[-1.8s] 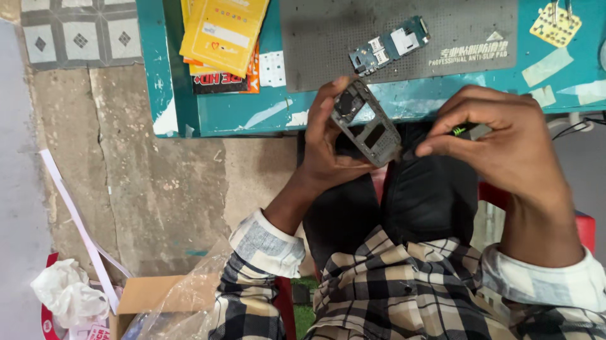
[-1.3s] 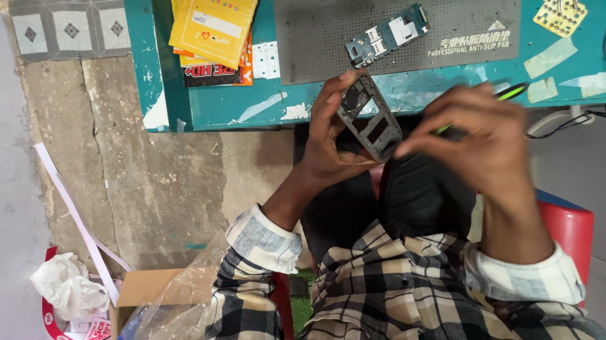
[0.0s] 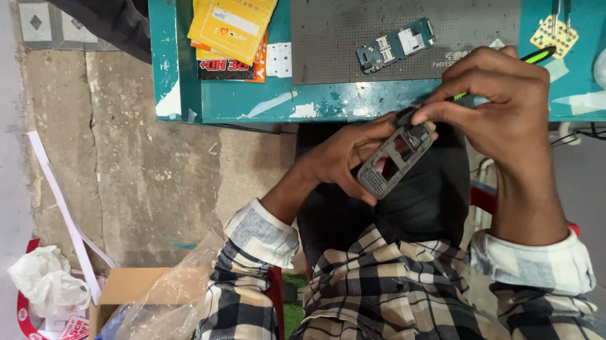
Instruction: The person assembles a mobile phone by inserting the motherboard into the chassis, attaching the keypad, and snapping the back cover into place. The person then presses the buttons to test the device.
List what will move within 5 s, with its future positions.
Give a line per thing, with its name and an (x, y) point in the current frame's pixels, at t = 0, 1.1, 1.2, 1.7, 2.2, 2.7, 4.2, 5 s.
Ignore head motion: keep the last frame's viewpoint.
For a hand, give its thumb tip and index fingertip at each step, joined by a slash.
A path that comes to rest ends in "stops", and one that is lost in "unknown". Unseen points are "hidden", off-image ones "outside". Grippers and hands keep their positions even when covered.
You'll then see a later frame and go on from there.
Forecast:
grey phone chassis: (396, 159) (397, 153) (387, 167) (393, 159) (389, 167) (390, 150) (381, 173) (388, 117)
black and green toothbrush: (469, 92) (475, 99) (447, 130) (463, 105) (446, 124) (477, 91) (423, 131) (463, 122)
left hand: (371, 206)/(409, 126) (369, 198)/(411, 114) (371, 202)/(415, 127) (365, 203)/(408, 122) (370, 203)/(416, 119) (361, 196)/(404, 110) (368, 191)/(406, 127) (393, 176)/(379, 63)
right hand: (407, 120)/(422, 105) (410, 129)/(426, 116) (398, 147)/(412, 129) (401, 126)/(420, 118) (406, 144)/(419, 128) (418, 114)/(433, 104) (381, 162)/(391, 146) (405, 154)/(417, 139)

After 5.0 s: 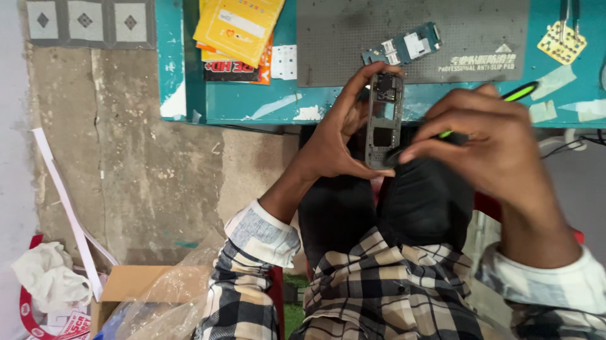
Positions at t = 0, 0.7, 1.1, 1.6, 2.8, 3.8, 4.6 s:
grey phone chassis: (383, 122) (374, 127) (377, 126) (384, 127) (405, 129) (408, 143) (408, 142)
black and green toothbrush: (456, 127) (446, 139) (471, 113) (476, 96) (473, 116) (495, 68) (485, 87)
left hand: (389, 179)/(375, 70) (392, 172)/(358, 97) (399, 167)/(361, 96) (402, 177)/(362, 83) (414, 178)/(393, 81) (410, 191)/(407, 92) (407, 187)/(408, 92)
right hand: (400, 158)/(412, 143) (402, 164)/(414, 150) (418, 139)/(433, 123) (424, 139)/(441, 119) (427, 155)/(440, 136) (442, 109)/(456, 88) (436, 134)/(446, 110)

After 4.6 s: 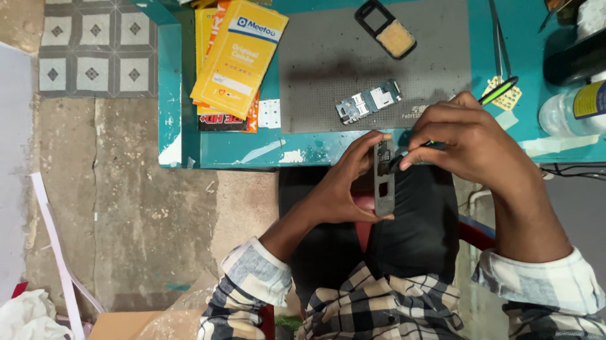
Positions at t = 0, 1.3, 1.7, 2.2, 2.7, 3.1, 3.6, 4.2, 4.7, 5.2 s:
black and green toothbrush: (445, 130) (435, 123) (435, 123) (432, 121) (430, 121) (430, 121) (427, 122) stops
left hand: (387, 220)/(380, 134) (384, 215)/(379, 128) (384, 213)/(379, 131) (381, 212)/(376, 131) (380, 212)/(376, 131) (379, 213)/(376, 130) (377, 214)/(374, 130) stops
right hand: (407, 171)/(414, 150) (405, 151)/(409, 137) (404, 149)/(410, 135) (402, 149)/(407, 135) (400, 149)/(404, 136) (401, 149)/(404, 136) (399, 149)/(403, 137) stops

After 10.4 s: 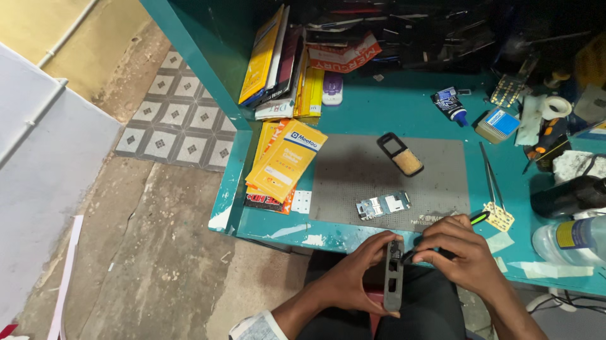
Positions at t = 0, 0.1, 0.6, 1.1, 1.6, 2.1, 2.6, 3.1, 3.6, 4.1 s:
grey phone chassis: (394, 276) (393, 276) (393, 276) (393, 276) (389, 273) (388, 270) (390, 273) (376, 269) (376, 300) (378, 308)
black and green toothbrush: (443, 237) (442, 237) (443, 237) (443, 237) (451, 243) (446, 241) (442, 213) (457, 226) (439, 271) (420, 280)
left hand: (393, 318)/(395, 233) (392, 319)/(393, 236) (392, 319)/(392, 236) (391, 318)/(394, 235) (388, 319)/(385, 230) (391, 319)/(385, 227) (387, 322)/(390, 232) (380, 324)/(370, 229) outside/(363, 251) outside/(362, 257)
right hand: (416, 259)/(420, 250) (416, 260)/(420, 250) (416, 259)/(420, 251) (416, 259)/(419, 253) (421, 269)/(427, 260) (414, 280)/(417, 266) (409, 249)/(412, 238) (422, 238)/(430, 232) (421, 270)/(427, 267) (427, 283)/(426, 276)

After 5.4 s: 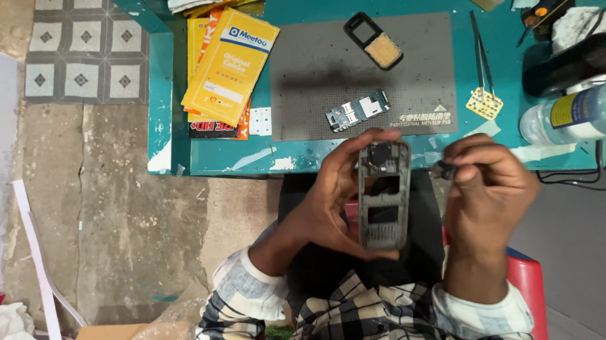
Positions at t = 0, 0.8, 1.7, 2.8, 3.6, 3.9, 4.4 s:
grey phone chassis: (383, 197) (390, 183) (366, 165) (375, 161) (370, 158) (375, 175) (369, 183)
black and green toothbrush: (447, 171) (410, 161) (394, 179) (424, 185) (425, 164) (439, 115) (425, 123)
left hand: (387, 263)/(368, 144) (397, 220)/(382, 152) (386, 202)/(352, 131) (383, 206)/(366, 117) (380, 201)/(364, 114) (375, 224)/(377, 124) (358, 233)/(375, 138)
right hand: (457, 169)/(453, 163) (412, 165)/(421, 161) (398, 174)/(404, 174) (391, 188)/(392, 180) (380, 194)/(381, 178) (386, 148)/(385, 139) (382, 146)/(384, 141)

